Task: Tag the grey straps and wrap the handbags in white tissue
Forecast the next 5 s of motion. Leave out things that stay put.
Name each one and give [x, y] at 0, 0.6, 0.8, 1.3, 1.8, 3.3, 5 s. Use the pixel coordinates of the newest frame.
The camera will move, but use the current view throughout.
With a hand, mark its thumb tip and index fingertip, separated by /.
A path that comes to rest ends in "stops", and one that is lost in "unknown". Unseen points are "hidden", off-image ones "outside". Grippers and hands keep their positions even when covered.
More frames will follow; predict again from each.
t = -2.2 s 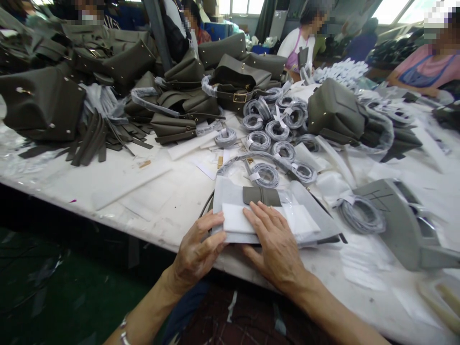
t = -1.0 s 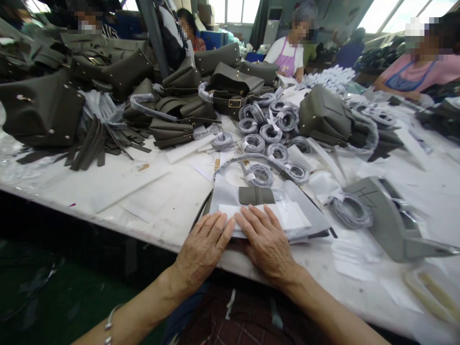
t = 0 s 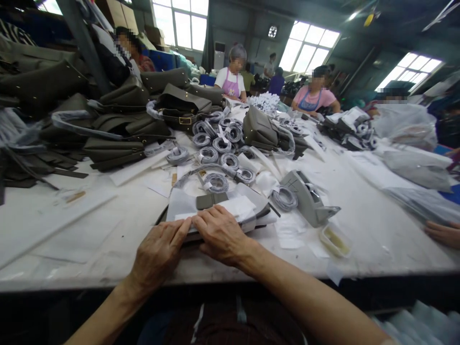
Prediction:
olive handbag with white padding: [214, 213] [215, 216] [215, 216] [214, 216] [213, 215] [203, 208] [223, 209]
translucent white tissue strip: [327, 261] [327, 261] [327, 261] [327, 261] [322, 251] [222, 231] [192, 269]
left hand: [179, 236]/[192, 222] [182, 242]/[189, 226] [182, 242]/[189, 227] [180, 240]/[187, 225] [178, 239]/[184, 223] [168, 234]/[161, 219] [160, 247]/[171, 221]
right hand: [198, 243]/[195, 226] [333, 240]/[330, 234] [325, 242]/[320, 237] [309, 228]/[309, 223] [308, 231]/[314, 236] [232, 240]/[228, 237] [210, 245]/[203, 238]

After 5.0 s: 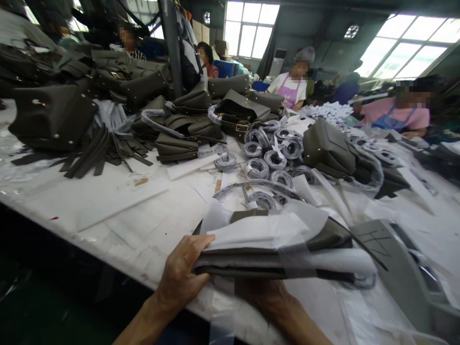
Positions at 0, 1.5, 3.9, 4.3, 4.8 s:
olive handbag with white padding: [277, 247] [263, 254] [250, 260] [241, 260] [240, 261]
translucent white tissue strip: [224, 305] [201, 316] [201, 316] [226, 205] [227, 204]
left hand: [198, 263]/[214, 241] [211, 269]/[227, 253] [197, 277]/[218, 261] [202, 275]/[219, 262] [206, 274]/[220, 262]

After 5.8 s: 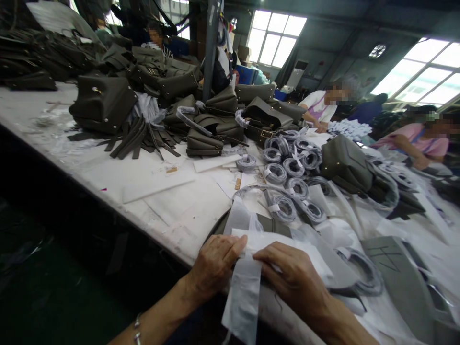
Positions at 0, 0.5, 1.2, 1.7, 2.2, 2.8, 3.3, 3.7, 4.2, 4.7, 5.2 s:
olive handbag with white padding: [277, 251] [276, 251] [277, 255] [278, 252] [276, 252] [302, 254] [304, 253] [301, 264] [293, 262] [284, 260] [282, 259]
translucent white tissue strip: [246, 273] [252, 266] [248, 262] [254, 261] [260, 275] [254, 240] [248, 236] [249, 272] [246, 286] [247, 285] [252, 280]
left hand: [240, 257]/[247, 241] [237, 256]/[249, 248] [238, 256]/[250, 248] [237, 257]/[250, 245] [236, 256]/[250, 244] [237, 237]/[256, 221] [237, 238]/[256, 220] [232, 257]/[256, 238] [233, 263]/[256, 247] [237, 261]/[251, 250] [240, 260]/[252, 252]

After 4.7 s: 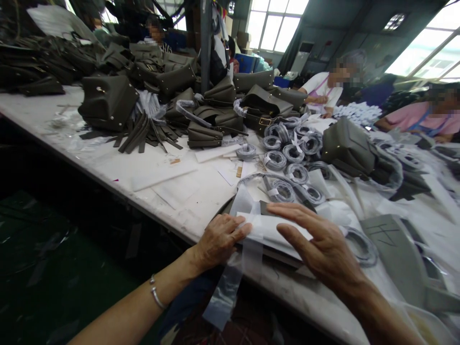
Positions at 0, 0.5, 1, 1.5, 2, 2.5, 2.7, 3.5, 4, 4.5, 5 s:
translucent white tissue strip: [248, 259] [250, 253] [250, 253] [245, 257] [245, 255] [242, 262] [237, 268] [230, 282] [248, 274] [255, 267] [257, 231]
left hand: [238, 237]/[250, 227] [240, 236]/[251, 229] [241, 238]/[253, 231] [240, 246]/[253, 235] [247, 243]/[253, 235] [251, 246]/[252, 241] [257, 249]/[252, 242] [246, 245]/[259, 243] [246, 243]/[259, 241] [243, 243]/[254, 237] [251, 232]/[254, 221]
right hand: [278, 232]/[267, 218] [263, 231]/[257, 218] [256, 237]/[251, 225] [253, 244]/[251, 232] [244, 240]/[250, 238] [251, 246]/[249, 234] [250, 247]/[248, 234] [238, 277]/[227, 274] [258, 286]/[246, 289] [264, 254]/[253, 257] [263, 226]/[258, 230]

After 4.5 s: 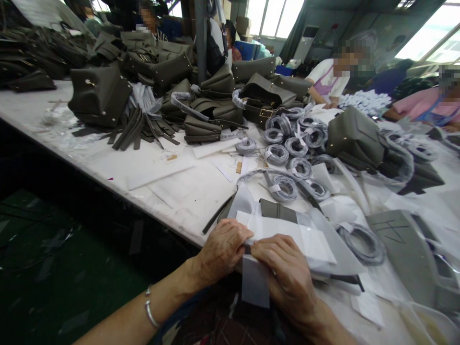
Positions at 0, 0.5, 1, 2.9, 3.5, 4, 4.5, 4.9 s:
olive handbag with white padding: [283, 239] [280, 230] [279, 224] [287, 237] [280, 234] [276, 227] [279, 228] [279, 229]
translucent white tissue strip: [254, 270] [257, 231] [256, 223] [257, 219] [253, 218] [257, 215] stops
left hand: [242, 243]/[253, 237] [250, 232]/[253, 221] [248, 225]/[255, 225] [271, 252]/[267, 237] [271, 254]/[266, 235] [265, 250]/[266, 233] [266, 250]/[267, 232] [262, 249]/[265, 231]
right hand: [263, 256]/[252, 260] [263, 225]/[258, 230] [259, 219]/[258, 224] unknown

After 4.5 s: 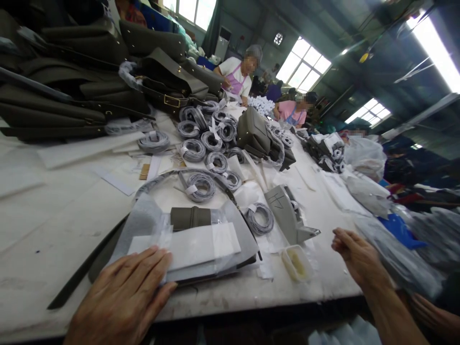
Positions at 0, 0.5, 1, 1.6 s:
right hand: [337, 231]/[337, 234] [319, 247]/[321, 255] [344, 228]/[345, 231] [310, 245]/[314, 254]

